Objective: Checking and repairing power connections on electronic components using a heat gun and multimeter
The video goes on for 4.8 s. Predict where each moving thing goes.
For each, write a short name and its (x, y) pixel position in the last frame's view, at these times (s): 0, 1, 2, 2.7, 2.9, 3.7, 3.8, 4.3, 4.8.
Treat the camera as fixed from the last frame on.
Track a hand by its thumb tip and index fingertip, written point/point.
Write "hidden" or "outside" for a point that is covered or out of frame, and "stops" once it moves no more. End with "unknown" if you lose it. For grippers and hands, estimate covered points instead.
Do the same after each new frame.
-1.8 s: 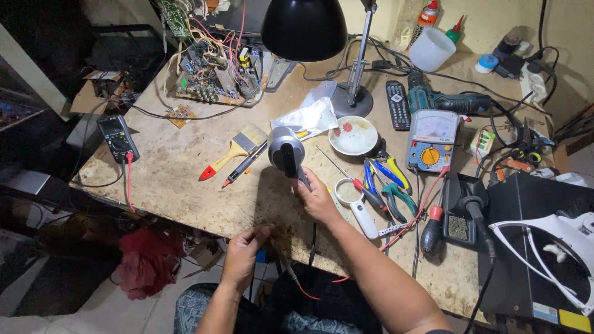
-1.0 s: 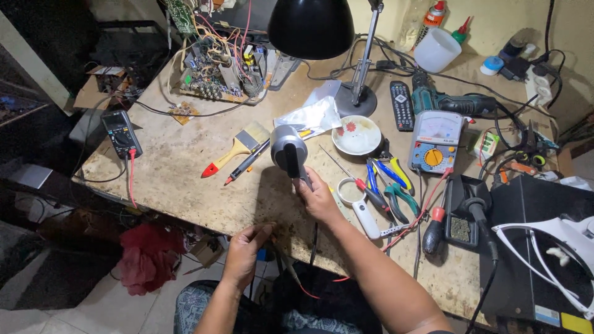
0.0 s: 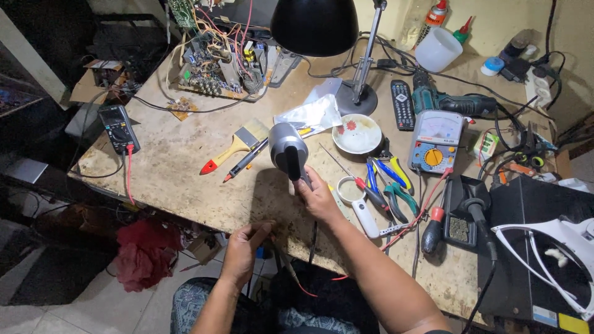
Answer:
right hand: (296, 180)/(296, 163) (299, 179)/(303, 171) (307, 170)/(298, 180) (312, 167)/(298, 183) (316, 166)/(296, 177) (319, 164)/(299, 192) (319, 163)/(298, 192) (314, 165)/(298, 190) (320, 163)/(298, 188)

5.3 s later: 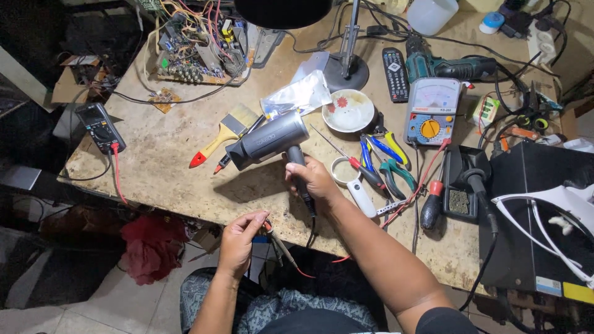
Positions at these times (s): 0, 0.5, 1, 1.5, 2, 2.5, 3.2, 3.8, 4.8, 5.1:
silver-gray hair dryer: (278, 138) (287, 137) (295, 137) (286, 137) (287, 138) (284, 138) (286, 139) (290, 137) stops
red and black multimeter probes with leads: (279, 243) (280, 244) (279, 244) (279, 245) (279, 244) (279, 245) (279, 245) (279, 244) (269, 250) (246, 260)
black power plug with cord: hidden hidden hidden hidden hidden hidden hidden hidden (248, 235) (225, 241)
left hand: (264, 216)/(268, 212) (263, 216)/(267, 212) (262, 216)/(267, 211) (262, 216)/(267, 212) (263, 217)/(267, 212) (262, 217)/(267, 215) (263, 217)/(267, 213) (263, 217)/(267, 213) (245, 225)/(253, 221) (217, 241)/(224, 235)
right hand: (288, 166)/(289, 174) (280, 173)/(287, 188) (292, 161)/(289, 172) (284, 167)/(288, 150) (282, 168)/(287, 154) (285, 169)/(287, 150) (291, 169)/(289, 148) (305, 157)/(289, 174) (287, 168)/(293, 186) (297, 165)/(295, 178)

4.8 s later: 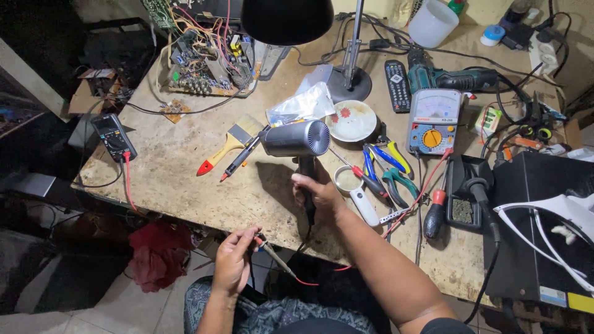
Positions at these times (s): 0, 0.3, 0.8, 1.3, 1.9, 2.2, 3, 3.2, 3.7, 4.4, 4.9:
silver-gray hair dryer: (296, 141) (295, 143) (298, 141) (293, 143) (293, 141) (288, 149) (272, 161) (287, 148) (271, 161) (290, 144) (284, 155)
red and black multimeter probes with leads: (274, 256) (250, 266) (250, 268) (246, 263) hidden hidden hidden hidden hidden hidden hidden
black power plug with cord: (253, 241) (230, 247) (230, 259) (219, 257) hidden hidden hidden hidden (211, 197) (161, 180) (64, 193)
left hand: (250, 232)/(258, 228) (222, 246)/(229, 241) (226, 251)/(234, 256) (223, 243)/(230, 245) (234, 169)/(201, 146) (291, 155)/(275, 138) (240, 163)/(224, 154) (216, 167)/(189, 154) (226, 188)/(221, 178) (175, 178)/(150, 171) (51, 198)/(77, 173)
right hand: (292, 175)/(297, 193) (302, 173)/(300, 185) (307, 167)/(304, 168) (305, 169)/(299, 185) (305, 166)/(298, 183) (295, 181)/(293, 190) (281, 191)/(287, 190) (290, 175)/(296, 176) (283, 185)/(289, 189) (292, 175)/(297, 173) (289, 182)/(307, 159)

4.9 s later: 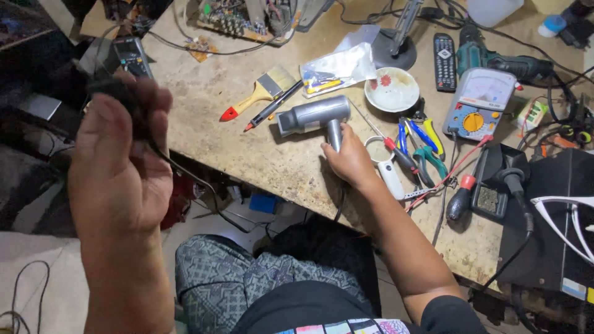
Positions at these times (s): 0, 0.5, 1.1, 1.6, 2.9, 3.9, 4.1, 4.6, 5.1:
red and black multimeter probes with leads: hidden hidden hidden hidden (397, 192) (395, 216) (351, 206) (361, 228) (417, 200)
black power plug with cord: (116, 100) (81, 158) (32, 238) (163, 205) hidden hidden hidden hidden hidden
left hand: (106, 101)/(127, 82) (22, 169)/(9, 146) (73, 184)/(29, 206) (211, 189)/(208, 199) (280, 241)/(263, 216) (251, 236)/(249, 247) (244, 231)/(231, 242) (405, 331)/(382, 304) (330, 257)/(330, 242)
right hand: (322, 144)/(341, 124) (208, 267)/(206, 256) (167, 155)/(186, 154) (328, 59)/(315, 88) (434, 177)/(422, 172) (558, 188)/(551, 187) (529, 206)/(462, 211) (368, 236)/(352, 248) (412, 222)/(409, 221)

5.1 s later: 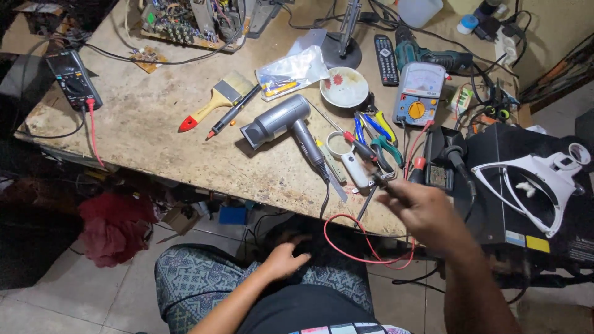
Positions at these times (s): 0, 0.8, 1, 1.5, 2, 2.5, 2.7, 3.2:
red and black multimeter probes with leads: (381, 184) (285, 215) (339, 148) (281, 195) (214, 219) (383, 145) (535, 95) (367, 65)
black power plug with cord: hidden (191, 247) (152, 262) (88, 328) (221, 275) (279, 252) (226, 249) (210, 126)
left hand: (308, 255)/(307, 240) (203, 240)/(201, 247) (152, 247)/(156, 254) outside/(121, 288) outside (289, 251)/(291, 263) (237, 243)/(243, 250) (211, 95)/(219, 93)
right hand: (379, 205)/(377, 204) (289, 225)/(288, 217) (320, 163)/(318, 166) (274, 209)/(256, 215) (203, 242)/(193, 256) (371, 168)/(350, 179) (493, 116)/(472, 111) (383, 74)/(373, 62)

